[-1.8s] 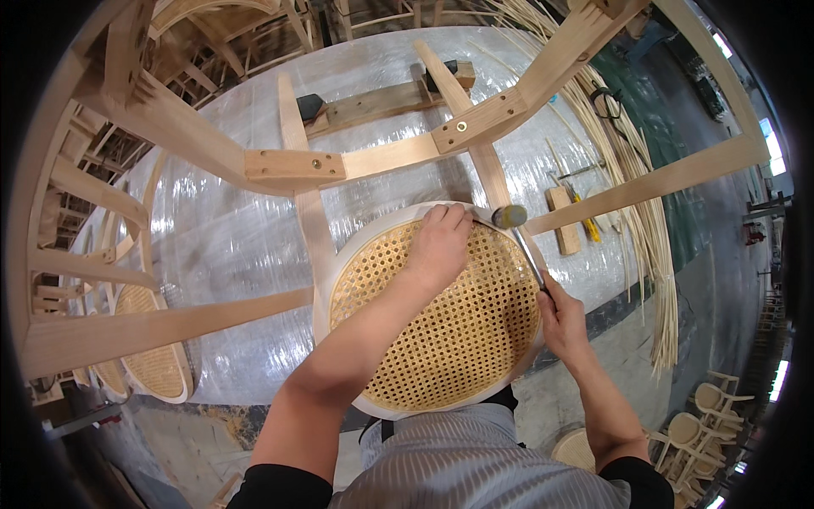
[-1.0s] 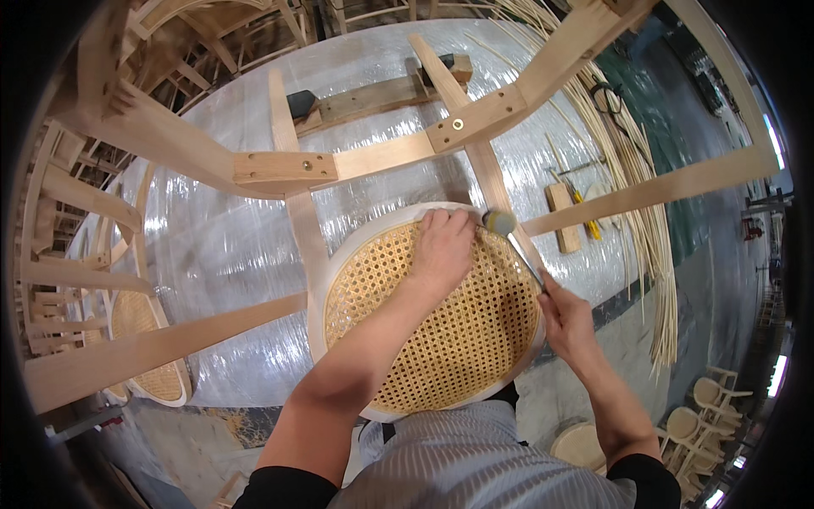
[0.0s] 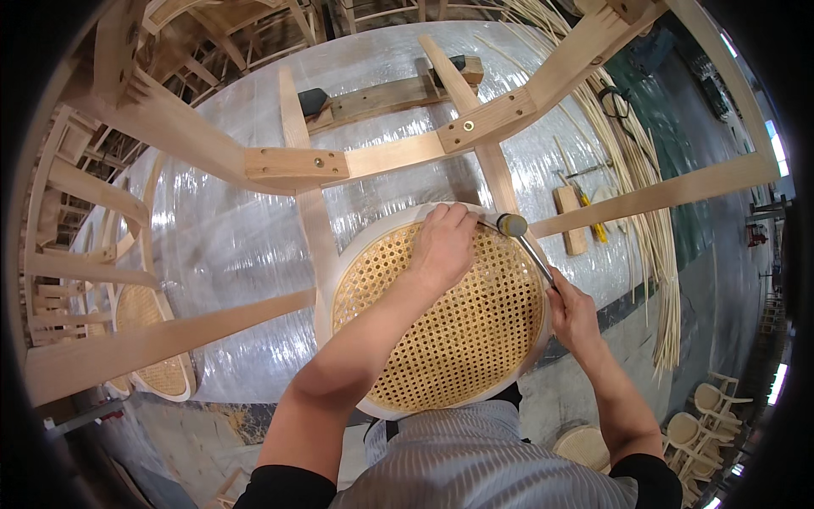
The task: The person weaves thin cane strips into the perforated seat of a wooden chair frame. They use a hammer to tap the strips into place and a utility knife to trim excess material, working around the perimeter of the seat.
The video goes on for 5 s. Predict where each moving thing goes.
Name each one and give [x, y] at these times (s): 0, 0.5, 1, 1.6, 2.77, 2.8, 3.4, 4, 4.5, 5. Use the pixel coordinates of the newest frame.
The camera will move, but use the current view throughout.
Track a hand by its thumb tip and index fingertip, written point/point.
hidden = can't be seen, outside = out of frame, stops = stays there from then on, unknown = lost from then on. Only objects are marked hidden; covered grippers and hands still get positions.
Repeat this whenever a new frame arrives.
soft-faced hammer with yellow and black head: [528, 251] [518, 245] [542, 216] [525, 223] [525, 223] [525, 223] [525, 223] [526, 221] [488, 232] [506, 212]
wooden chair frame with round cane panel: [435, 280] [435, 280] [435, 280] [435, 280] [435, 280] [435, 280] [435, 280] [430, 275] [422, 275] [419, 278]
left hand: [465, 233]/[477, 215] [462, 233]/[473, 217] [428, 192]/[435, 187] [413, 224]/[425, 202] [452, 217]/[459, 209] [451, 218]/[459, 208] [442, 216]/[454, 205] [426, 205]/[404, 209] [426, 210]/[405, 213] [429, 212]/[405, 211]
right hand: [551, 291]/[550, 264] [545, 286]/[548, 259] [534, 253]/[534, 230] [493, 306]/[487, 290] [468, 225]/[465, 208] [468, 224]/[465, 207] [472, 232]/[464, 211] [530, 206]/[516, 212] [508, 291]/[506, 274] [514, 279]/[515, 250]

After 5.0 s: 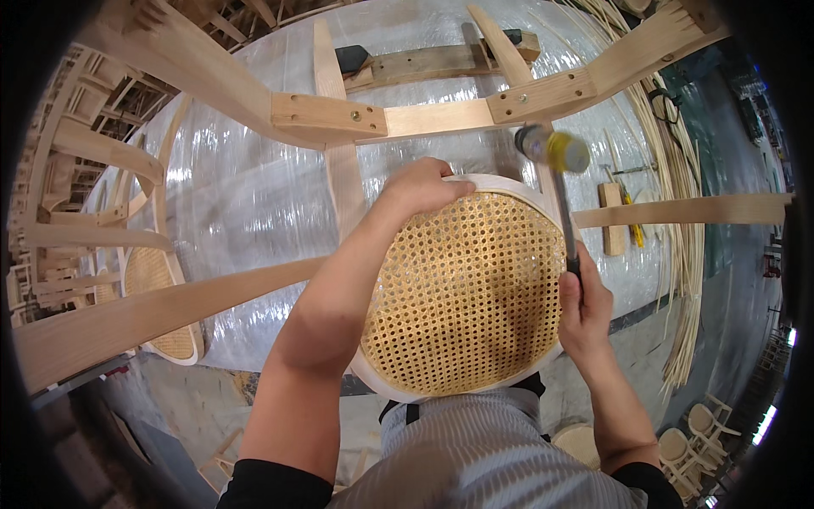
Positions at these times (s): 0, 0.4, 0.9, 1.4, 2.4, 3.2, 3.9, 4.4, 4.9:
soft-faced hammer with yellow and black head: [562, 204] [528, 224] [564, 207] [613, 266] [556, 238] [567, 225] [563, 207] [538, 205] [548, 181]
left hand: [474, 190]/[446, 185] [473, 189]/[445, 179] [470, 190]/[444, 185] [448, 180]/[450, 160] [506, 225]/[516, 190] [527, 246]/[528, 203] [534, 244]/[531, 209] [534, 245]/[526, 209] [526, 246]/[524, 202]
right hand: [557, 275]/[562, 244] [555, 273]/[558, 243] [570, 273]/[575, 244] [596, 317]/[600, 297] [558, 295]/[565, 271] [585, 282]/[580, 262] [581, 267]/[577, 241] [577, 247]/[568, 217] [583, 234]/[572, 203]

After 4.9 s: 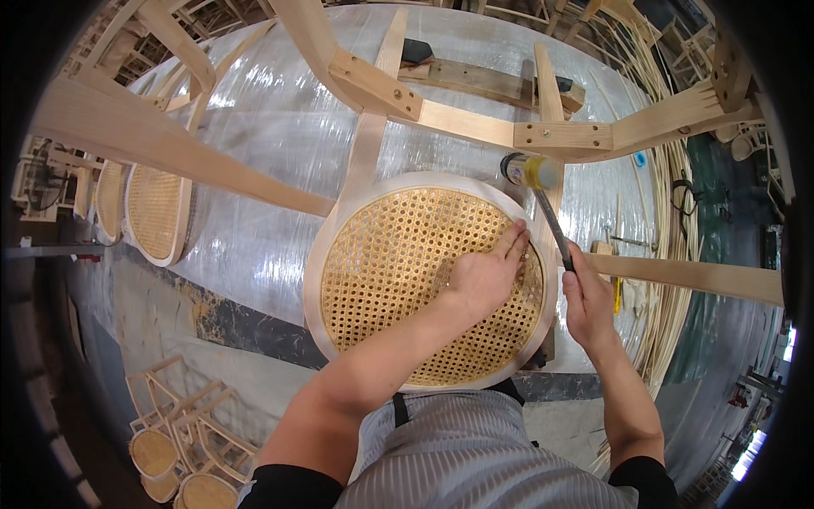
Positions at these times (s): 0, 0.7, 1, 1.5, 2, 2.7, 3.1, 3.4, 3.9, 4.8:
soft-faced hammer with yellow and black head: [547, 210] [502, 207] [508, 203] [532, 226] [539, 215] [549, 244] [545, 245] [550, 246] [578, 282] [557, 292]
left hand: [509, 267]/[521, 228] [508, 268]/[520, 231] [509, 267]/[520, 229] [508, 269]/[519, 230] [513, 266]/[518, 231] [524, 288]/[533, 254] [527, 292]/[536, 259] [526, 291]/[538, 260] [514, 253]/[533, 243] [505, 281]/[517, 271]
right hand: [564, 273]/[563, 241] [542, 258]/[536, 224] [544, 257]/[538, 226] [556, 277]/[559, 244] [555, 279]/[558, 246] [565, 299]/[567, 271] [570, 300]/[571, 271] [573, 300]/[576, 270] [578, 335]/[585, 310] [571, 341]/[577, 314]

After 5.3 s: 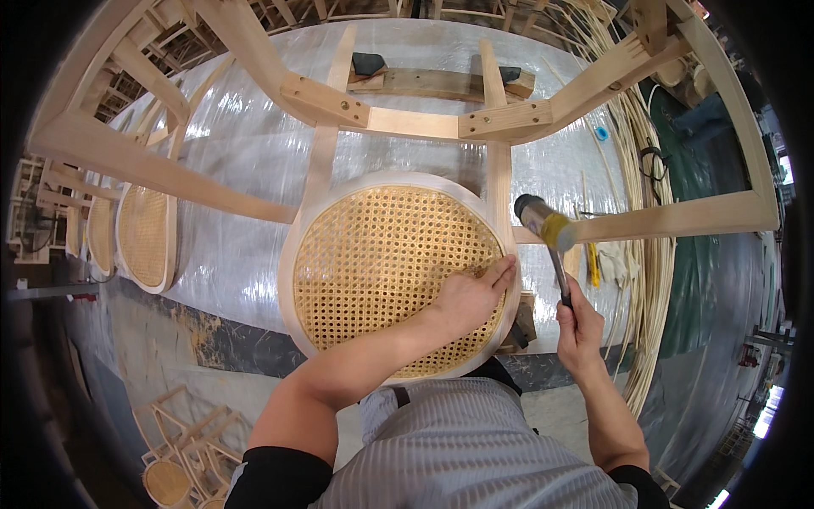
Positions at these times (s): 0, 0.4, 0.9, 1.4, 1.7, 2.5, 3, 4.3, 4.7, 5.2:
soft-faced hammer with yellow and black head: [556, 257] [531, 251] [533, 243] [527, 258] [529, 264] [693, 189] [719, 266] [704, 229] [694, 229] [703, 224]
wooden chair frame with round cane panel: [401, 252] [401, 252] [401, 252] [401, 252] [401, 252] [392, 246] [390, 247] [378, 242] [399, 246] [409, 256]
left hand: [483, 294]/[508, 264] [490, 293]/[509, 265] [487, 293]/[506, 263] [492, 299]/[507, 273] [491, 302]/[505, 276] [110, 195]/[151, 146] [75, 208]/[114, 164] [102, 200]/[152, 158] [107, 194]/[154, 155] [115, 168]/[166, 131]
right hand: [560, 303]/[563, 273] [558, 295]/[559, 266] [552, 286]/[550, 257] [562, 298]/[556, 271] [564, 301]/[560, 274] [685, 187]/[649, 143] [723, 251]/[691, 190] [720, 219]/[688, 172] [720, 219]/[686, 168] [718, 201]/[689, 156]

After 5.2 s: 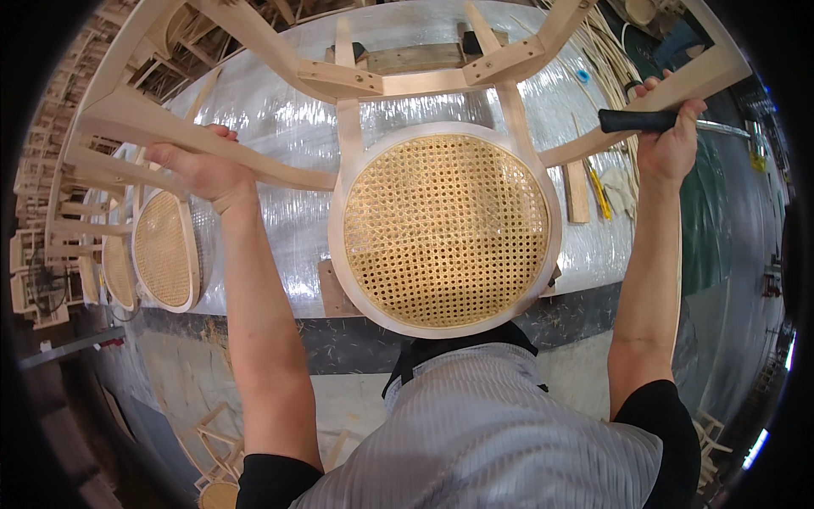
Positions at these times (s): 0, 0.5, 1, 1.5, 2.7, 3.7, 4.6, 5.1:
soft-faced hammer with yellow and black head: [693, 125] [695, 125] [655, 250] [575, 211] [570, 211] [569, 197] [578, 189] [557, 161]
left hand: [142, 157]/[189, 120] [146, 161]/[170, 133] [535, 279]/[545, 254] [547, 219]/[525, 167] [557, 264]/[548, 222] [546, 255]/[545, 219] [549, 250]/[544, 219] [542, 264]/[542, 219]
right hand: [700, 102]/[666, 70] [698, 102]/[658, 68] [615, 244]/[607, 247] [585, 254]/[581, 246] [592, 246]/[589, 236] [606, 218]/[594, 204] [606, 214]/[593, 195] [593, 195]/[579, 178]

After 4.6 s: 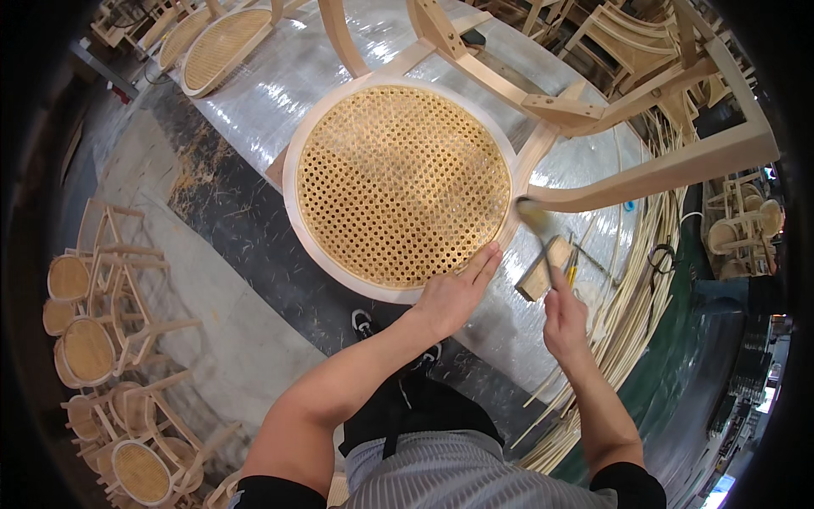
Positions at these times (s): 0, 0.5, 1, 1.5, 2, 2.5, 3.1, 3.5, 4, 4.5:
soft-faced hammer with yellow and black head: [543, 244] [542, 205] [523, 232] [492, 302] [468, 287] [457, 282] [466, 292] [474, 287] [472, 316] [471, 295]
left hand: [474, 286]/[492, 254] [458, 295]/[489, 252] [463, 299]/[492, 261] [505, 203]/[529, 210] [525, 207]/[544, 180] [510, 219]/[524, 211] [484, 215]/[502, 233] [473, 206]/[490, 225] [525, 177]/[533, 176] [517, 216]/[552, 190]
right hand: [552, 289]/[553, 263] [553, 260]/[551, 238] [530, 282]/[535, 261] [452, 331]/[468, 322] [427, 304]/[448, 304] [415, 295]/[437, 295] [421, 299]/[445, 303] [422, 291]/[452, 297] [423, 305]/[450, 314] [420, 291]/[446, 295]

